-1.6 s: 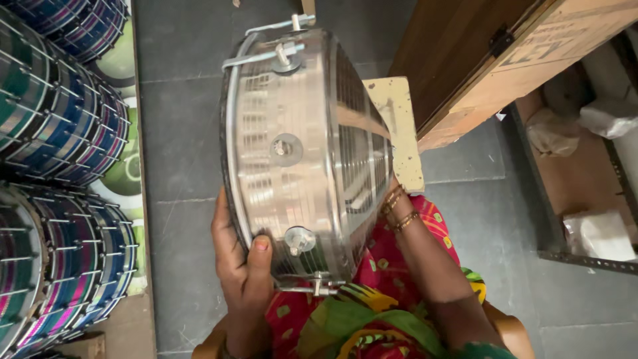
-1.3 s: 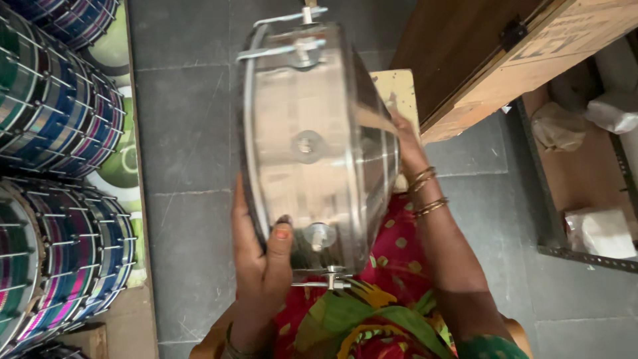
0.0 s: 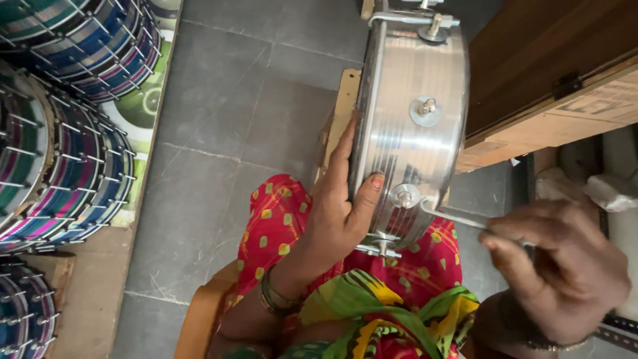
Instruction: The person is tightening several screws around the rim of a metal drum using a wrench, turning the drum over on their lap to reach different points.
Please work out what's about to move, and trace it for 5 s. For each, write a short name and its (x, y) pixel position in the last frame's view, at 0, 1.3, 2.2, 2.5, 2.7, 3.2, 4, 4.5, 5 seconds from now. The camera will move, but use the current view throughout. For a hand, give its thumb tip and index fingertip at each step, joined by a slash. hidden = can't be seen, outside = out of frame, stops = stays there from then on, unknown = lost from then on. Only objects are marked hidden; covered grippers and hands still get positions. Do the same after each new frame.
steel drum: (413, 128) (406, 124) (411, 120) (411, 121) (412, 121) (409, 121) (415, 116) (426, 112) (433, 113)
metal hook bolt: (469, 219) (445, 200) (415, 207) (412, 207) (401, 210) (387, 202) (411, 195) (412, 195) (422, 195)
left hand: (376, 176)/(355, 119) (380, 209)/(353, 152) (380, 209)/(385, 189) (377, 203)/(386, 179) (378, 207)/(381, 184) (368, 208)/(356, 157) (401, 208)/(361, 149) (393, 193)/(370, 131) (407, 202)/(394, 138)
right hand: (496, 230)/(497, 223) (468, 207)/(475, 197) (442, 206)/(459, 194) (436, 218)/(446, 205) (418, 233)/(431, 209) (409, 227)/(422, 201) (428, 206)/(440, 188) (428, 208)/(444, 199) (472, 194)/(495, 172)

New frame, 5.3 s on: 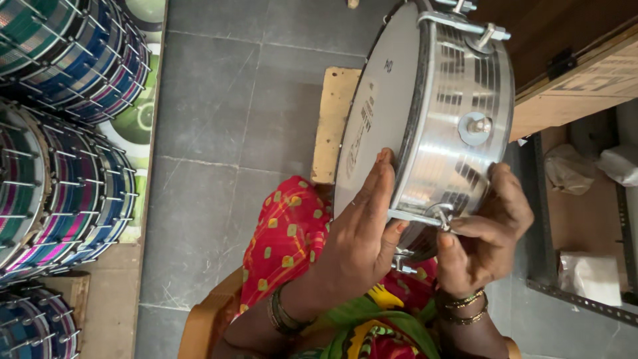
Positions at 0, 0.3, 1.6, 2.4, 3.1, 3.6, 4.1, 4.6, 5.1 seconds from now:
steel drum: (429, 130) (423, 129) (423, 130) (423, 129) (424, 133) (423, 135) (424, 136) (435, 146) (415, 148)
metal hook bolt: (423, 220) (414, 213) (413, 219) (411, 220) (413, 219) (413, 217) (410, 215) (402, 219) (379, 242)
left hand: (404, 219)/(383, 162) (393, 213)/(368, 159) (389, 219)/(362, 164) (390, 220)/(362, 168) (390, 219)/(364, 167) (390, 220)/(365, 166) (387, 217)/(364, 167) (386, 222)/(376, 159) (365, 182)/(334, 127)
right hand: (444, 230)/(458, 220) (440, 231)/(446, 215) (435, 234)/(449, 212) (435, 234)/(440, 220) (436, 234)/(440, 216) (438, 232)/(441, 212) (425, 227)/(437, 208) (424, 238)/(437, 221) (522, 195)/(518, 178)

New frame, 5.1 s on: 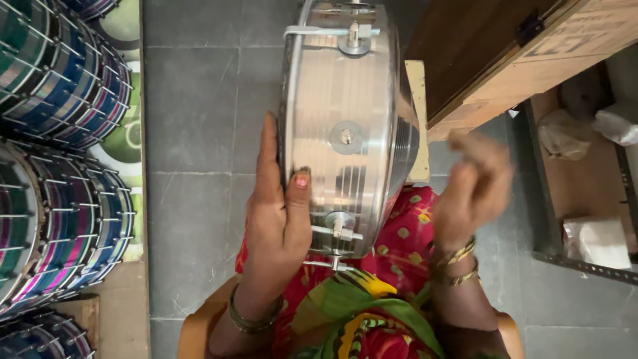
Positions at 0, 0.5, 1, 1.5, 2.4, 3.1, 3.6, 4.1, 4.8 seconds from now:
steel drum: (347, 132) (350, 141) (336, 132) (355, 139) (323, 143) (308, 147) (311, 147) (312, 146) (316, 142)
metal hook bolt: (329, 231) (327, 251) (314, 237) (334, 236) (314, 255) stops
metal hook bolt: hidden hidden hidden (444, 120) (379, 168) (373, 157) (344, 160) (333, 166) (341, 162)
left hand: (298, 173)/(264, 124) (294, 196)/(263, 149) (277, 181)/(249, 137) (306, 177)/(278, 129) (309, 196)/(282, 134) (306, 197)/(280, 136) (309, 200)/(275, 136) (308, 201)/(281, 160) (309, 199)/(286, 145)
right hand: (468, 162)/(463, 145) (414, 120)/(414, 110) (394, 103)/(400, 107) (466, 110)/(470, 102) (399, 182)/(400, 163) (408, 175)/(414, 158) (372, 164)/(384, 164) (367, 180)/(382, 162) (365, 175)/(386, 156)

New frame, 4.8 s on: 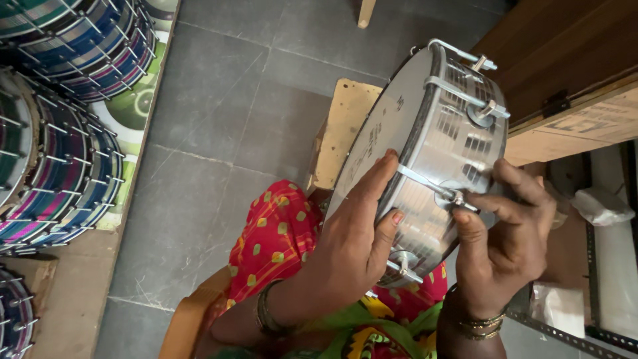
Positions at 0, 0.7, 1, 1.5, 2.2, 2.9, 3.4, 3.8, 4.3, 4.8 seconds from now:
left hand: (395, 214)/(387, 159) (392, 215)/(382, 164) stops
right hand: (457, 207)/(474, 195) (475, 210)/(475, 196) (470, 211)/(467, 191) (501, 232)/(466, 192) (452, 208)/(470, 195) (461, 203)/(462, 191) (461, 210)/(463, 195) (454, 216)/(466, 195) (463, 213)/(457, 193) (447, 207)/(454, 194)

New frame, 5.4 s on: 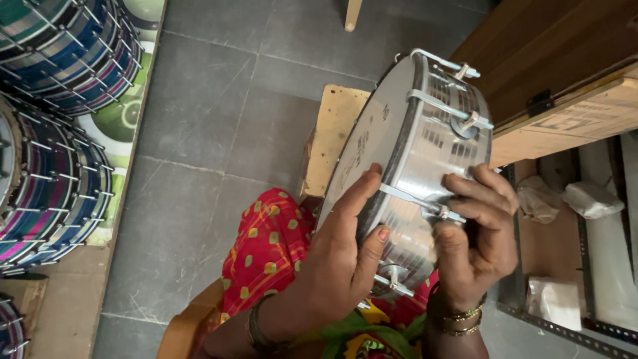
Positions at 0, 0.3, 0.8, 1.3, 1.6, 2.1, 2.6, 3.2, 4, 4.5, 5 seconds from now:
steel drum: (409, 174) (406, 169) (408, 168) (413, 177) (421, 176) stops
metal hook bolt: (388, 282) (388, 282) (395, 270) (405, 271) (401, 277) (405, 270) stops
metal hook bolt: (421, 202) (416, 195) (411, 173) (420, 183) (432, 195) (437, 183) stops
left hand: (383, 230)/(371, 176) (376, 223)/(366, 169) (379, 208)/(362, 146) (387, 207)/(383, 144) (380, 217)/(393, 169) (375, 207)/(381, 162) (375, 205)/(378, 161) (373, 204)/(376, 160) (377, 209)/(380, 163) (372, 207)/(372, 162) (376, 205)/(378, 158)
right hand: (440, 223)/(451, 205) (445, 209)/(446, 201) (442, 176)/(441, 165) (433, 193)/(440, 171) (514, 111)/(531, 99) outside outside (612, 56)/outside outside outside (615, 67)/outside

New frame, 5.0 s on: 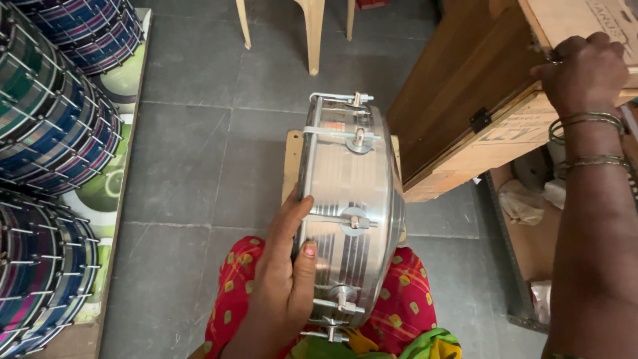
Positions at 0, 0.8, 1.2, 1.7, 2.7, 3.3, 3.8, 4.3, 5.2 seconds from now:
steel drum: (349, 211) (348, 212) (344, 213) (332, 217) (318, 203) (320, 207) (325, 210) (330, 209) (347, 198)
metal hook bolt: (333, 304) (333, 304) (331, 300) (327, 302) (328, 308) (328, 312) (332, 316) (336, 318) (344, 320)
metal hook bolt: (342, 220) (342, 220) (335, 214) (327, 212) (340, 234) (341, 239) (341, 239) (344, 243) (350, 260)
open-ended wrench: (578, 54) (592, 66) (571, 103) (470, 225) (418, 272) (329, 214) (367, 301) (388, 256) (374, 223)
left hand: (308, 244)/(305, 201) (305, 243)/(304, 201) (304, 235)/(300, 193) (305, 231)/(299, 185) (327, 256)/(319, 208) (327, 261)/(312, 205) (326, 262)/(304, 203) (331, 266)/(310, 205) (332, 283)/(309, 229)
right hand: (537, 69)/(562, 55) (599, 85)/(585, 78) (569, 97)/(565, 98) (507, 193)/(513, 166) (465, 288)/(497, 278) (426, 162)/(417, 137) (448, 271)/(475, 265) (494, 239)/(487, 219) (435, 220)/(432, 179)

